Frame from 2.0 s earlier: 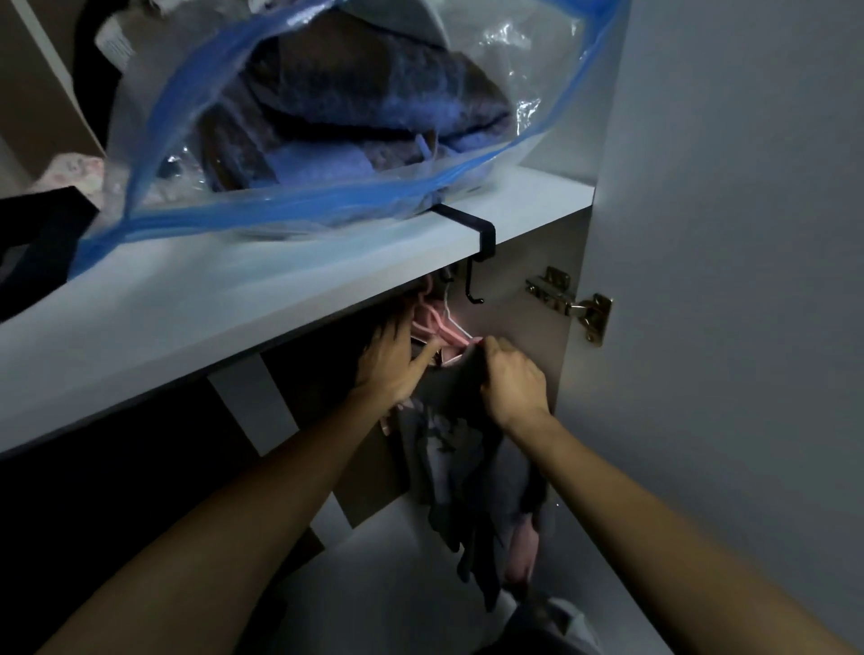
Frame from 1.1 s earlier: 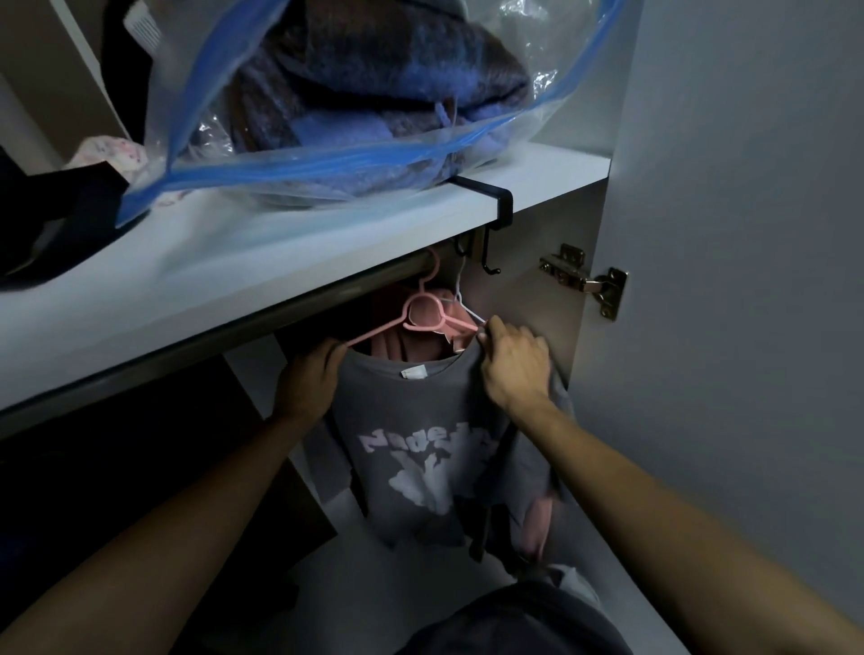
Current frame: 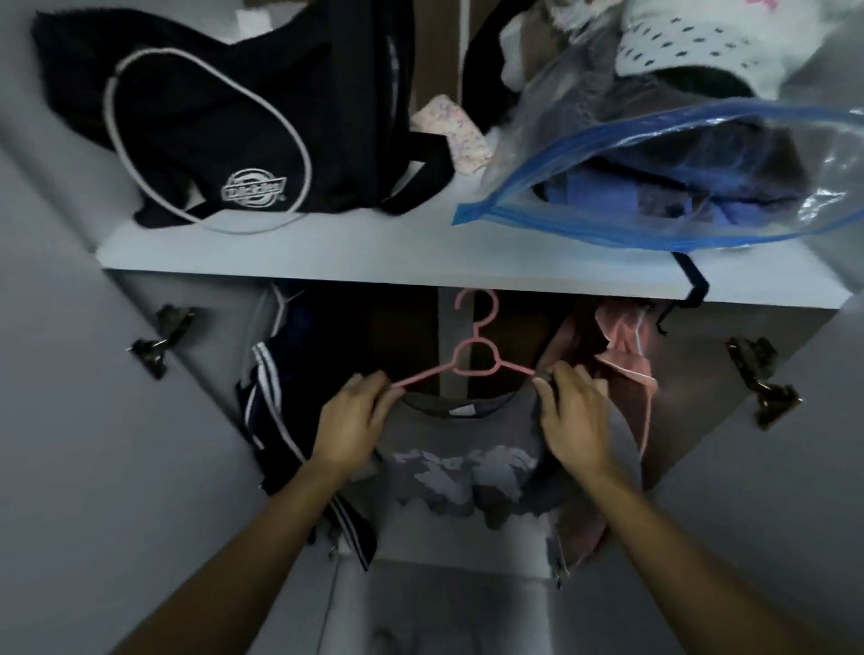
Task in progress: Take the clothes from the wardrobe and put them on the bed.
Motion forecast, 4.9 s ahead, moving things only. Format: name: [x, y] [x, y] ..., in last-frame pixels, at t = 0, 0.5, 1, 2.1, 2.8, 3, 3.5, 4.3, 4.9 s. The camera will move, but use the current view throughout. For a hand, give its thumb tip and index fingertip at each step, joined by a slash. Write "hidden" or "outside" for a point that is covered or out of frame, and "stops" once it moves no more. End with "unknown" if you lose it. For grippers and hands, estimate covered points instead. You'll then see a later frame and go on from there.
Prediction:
gray printed sweatshirt on pink hanger: [468, 466] [331, 615] outside hidden hidden hidden hidden hidden hidden
left hand: [397, 388]/[385, 398] outside unknown
right hand: [544, 377]/[545, 387] [377, 493]/[379, 498] outside unknown

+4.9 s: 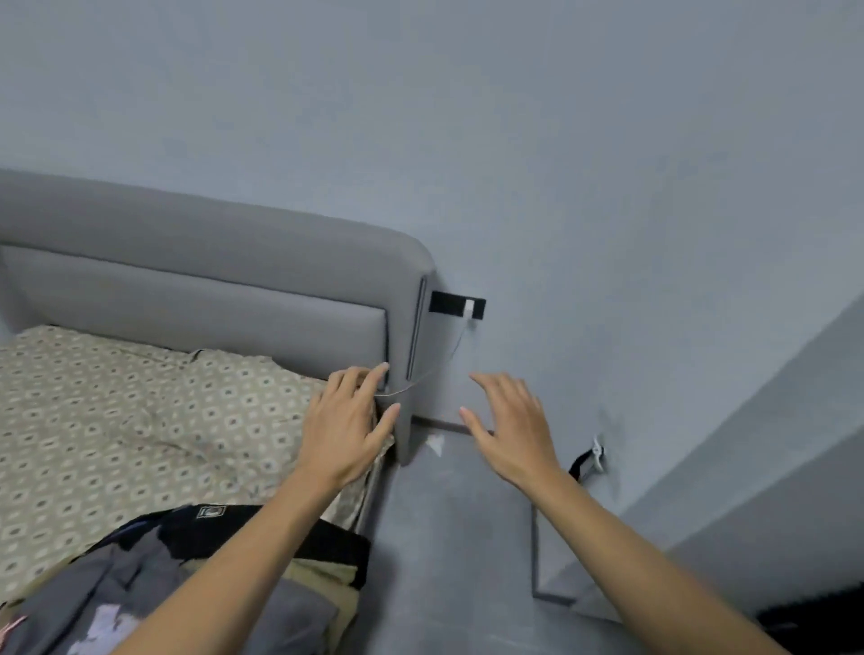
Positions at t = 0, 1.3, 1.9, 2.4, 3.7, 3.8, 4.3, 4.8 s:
left hand: [396, 402]/[384, 367] outside outside outside outside outside outside outside
right hand: [466, 404]/[475, 377] outside outside outside outside outside outside outside

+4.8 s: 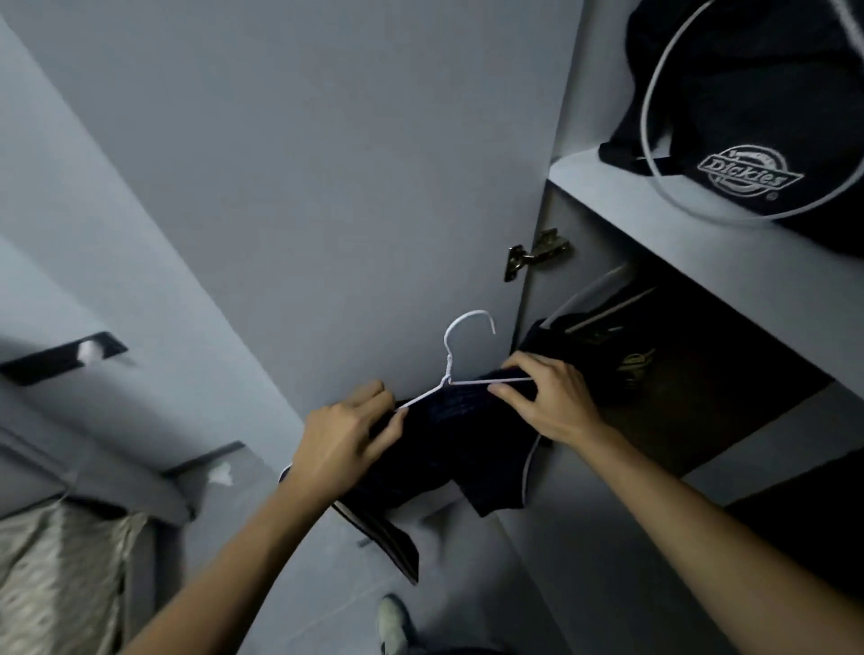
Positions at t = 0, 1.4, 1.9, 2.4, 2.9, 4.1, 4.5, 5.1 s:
navy striped track pants on white hanger: [439, 446] outside outside outside outside outside hidden hidden
left hand: [399, 409]/[380, 423] outside unknown
right hand: [491, 385]/[508, 374] outside outside outside outside unknown

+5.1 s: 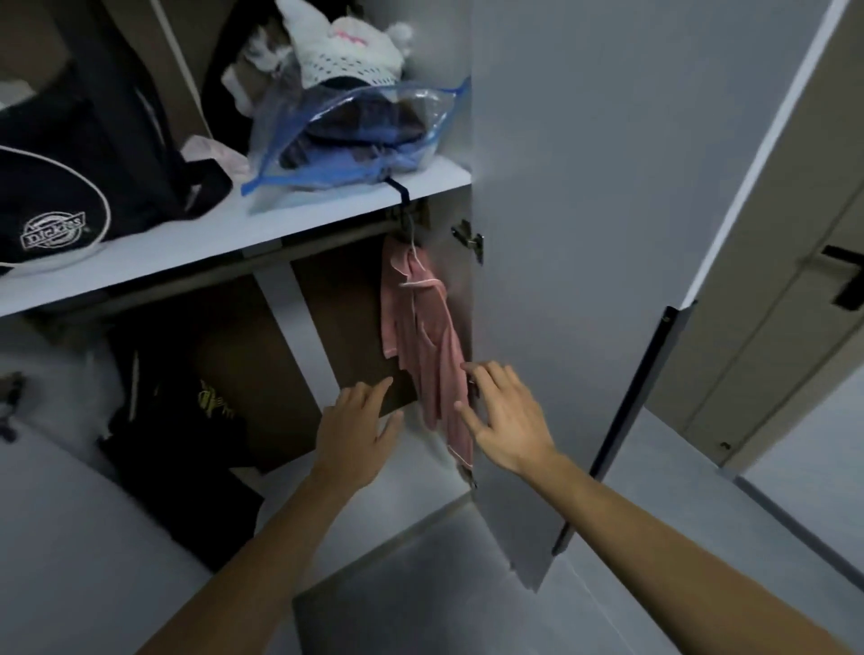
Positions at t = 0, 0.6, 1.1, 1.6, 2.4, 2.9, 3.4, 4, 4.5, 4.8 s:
pink pajama shirt on white hanger: [425, 344] [425, 344] [425, 345] [423, 344] [405, 344] [401, 339] [394, 352] [402, 410] [511, 540] outside
left hand: [398, 410]/[384, 379] [403, 321]/[393, 304] [416, 273]/[397, 245] [422, 278]/[404, 262] [378, 268]/[369, 270] [360, 263]/[361, 258] [338, 292]/[322, 295] [369, 349]/[349, 356] [482, 467]/[453, 452] [661, 637]/[624, 593]
right hand: [459, 399]/[467, 369] [430, 336]/[439, 318] [426, 326]/[432, 302] [419, 304]/[435, 283] [423, 269]/[435, 272] [413, 256]/[426, 261] [411, 283]/[426, 287] [455, 359]/[475, 371] [578, 551]/[603, 584] outside

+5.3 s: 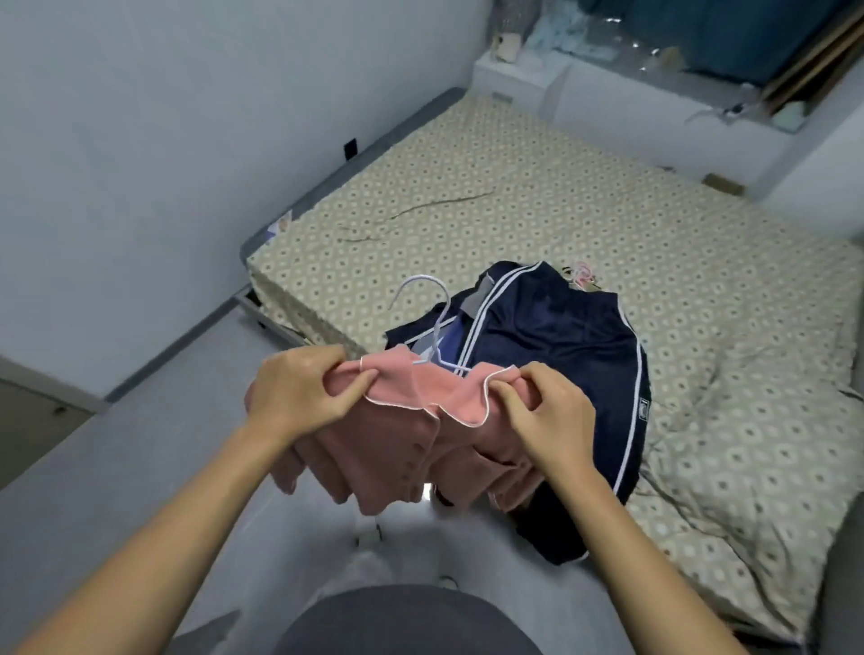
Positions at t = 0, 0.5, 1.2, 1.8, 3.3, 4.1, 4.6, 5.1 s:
pink pajama shirt on white hanger: [412, 435] [526, 365] [531, 374] [541, 391] stops
left hand: [367, 371]/[329, 384] [538, 238]/[515, 238] [557, 248]/[556, 236] [447, 232]/[438, 214] unknown
right hand: [499, 382]/[514, 391] [637, 276]/[650, 293] [651, 289]/[653, 285] [530, 228]/[532, 214] unknown

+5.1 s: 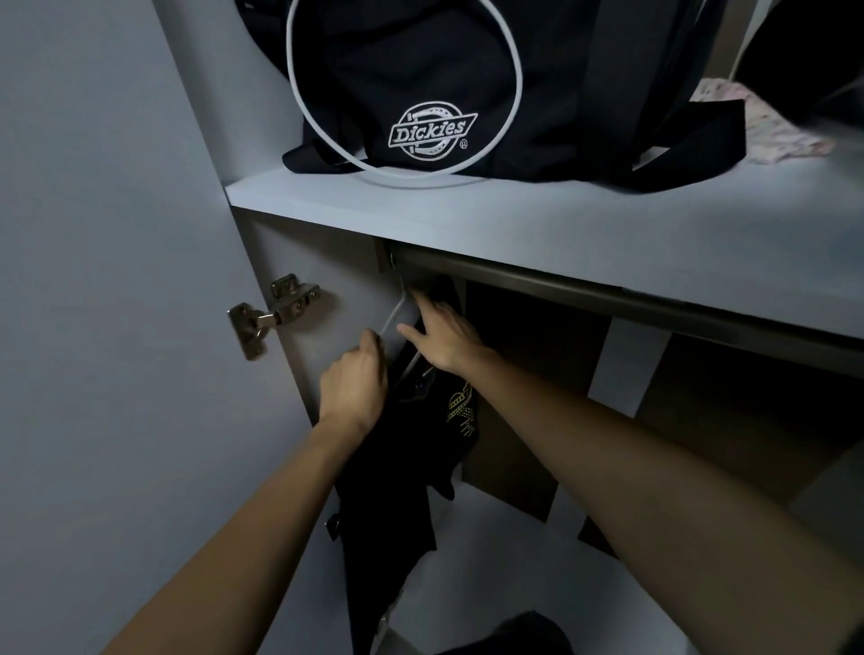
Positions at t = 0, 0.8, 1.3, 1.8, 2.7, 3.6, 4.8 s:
black shorts with yellow print on gray hanger: [398, 446] [382, 483] outside outside hidden hidden hidden
left hand: [374, 358]/[373, 353] [360, 370]/[354, 370] [222, 548]/[219, 552] outside unknown
right hand: [401, 323]/[413, 286] [399, 323]/[406, 296] [321, 444]/[353, 432] outside unknown

